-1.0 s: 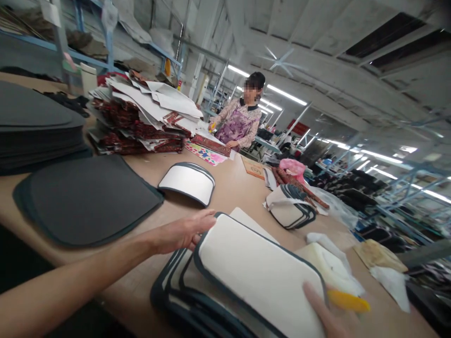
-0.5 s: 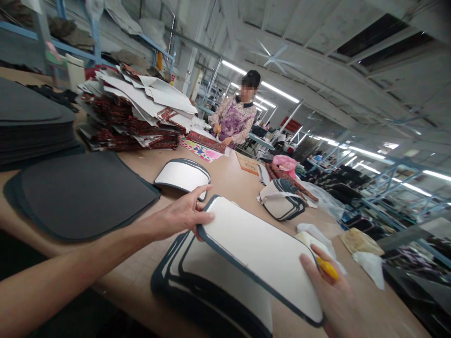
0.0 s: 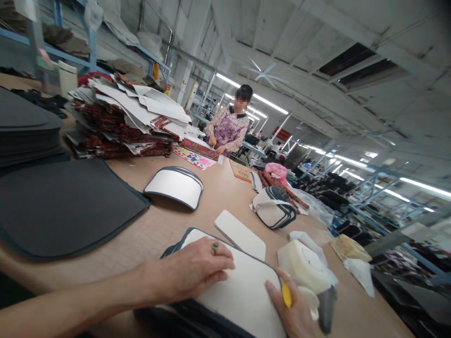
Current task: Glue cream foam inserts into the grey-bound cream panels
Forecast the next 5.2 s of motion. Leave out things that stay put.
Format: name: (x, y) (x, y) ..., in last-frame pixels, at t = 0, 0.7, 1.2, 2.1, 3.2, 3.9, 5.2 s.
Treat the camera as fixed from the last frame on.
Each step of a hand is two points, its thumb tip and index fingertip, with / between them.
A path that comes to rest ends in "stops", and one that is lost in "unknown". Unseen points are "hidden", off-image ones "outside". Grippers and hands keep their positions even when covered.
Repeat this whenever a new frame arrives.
grey-bound cream panel: (236, 286) (217, 284) stops
yellow-handled glue brush: (286, 294) (248, 273) (247, 279) (232, 285) (285, 313) (281, 306) hidden
left hand: (219, 274)/(230, 270) (220, 287)/(234, 270) (207, 289)/(218, 255) (221, 292)/(225, 259) (216, 269)/(224, 251) (220, 270)/(228, 252) (219, 283)/(229, 260)
right hand: (269, 278)/(273, 271) (235, 274)/(231, 265) (240, 273)/(241, 259) (232, 275)/(224, 266) (276, 288)/(270, 277) (262, 301)/(271, 274) unknown

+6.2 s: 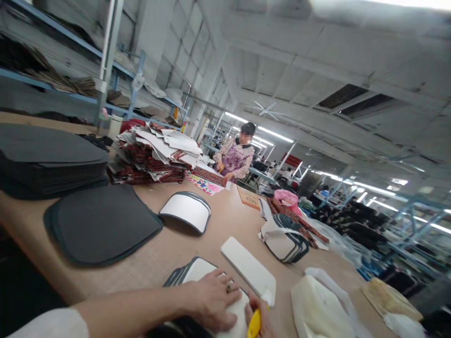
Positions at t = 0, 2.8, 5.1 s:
grey-bound cream panel: (211, 302) (211, 302) (208, 285)
stack of grey-bound cream panels: (178, 280) (178, 280) (189, 278)
yellow-handled glue brush: (254, 324) outside outside
left hand: (237, 320)/(246, 293) (195, 239)/(194, 235) unknown

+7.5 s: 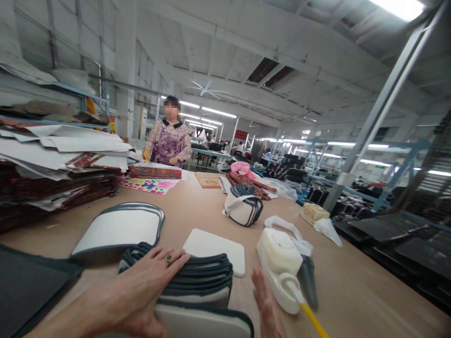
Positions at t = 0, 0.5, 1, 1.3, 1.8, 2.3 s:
grey-bound cream panel: (197, 324) (193, 320) (182, 317) (168, 330) outside outside
stack of grey-bound cream panels: (187, 282) (193, 278) (187, 275) (181, 285) (167, 290) (157, 317)
left hand: (152, 337)/(191, 255) (165, 334)/(192, 254) (165, 314)/(193, 246) (172, 326)/(192, 257) (119, 336)/(162, 266) (133, 322)/(151, 307)
right hand: (264, 295)/(257, 268) (253, 297)/(254, 274) (242, 279)/(236, 255) outside/(194, 254) outside/(188, 265) (199, 325)/(186, 279)

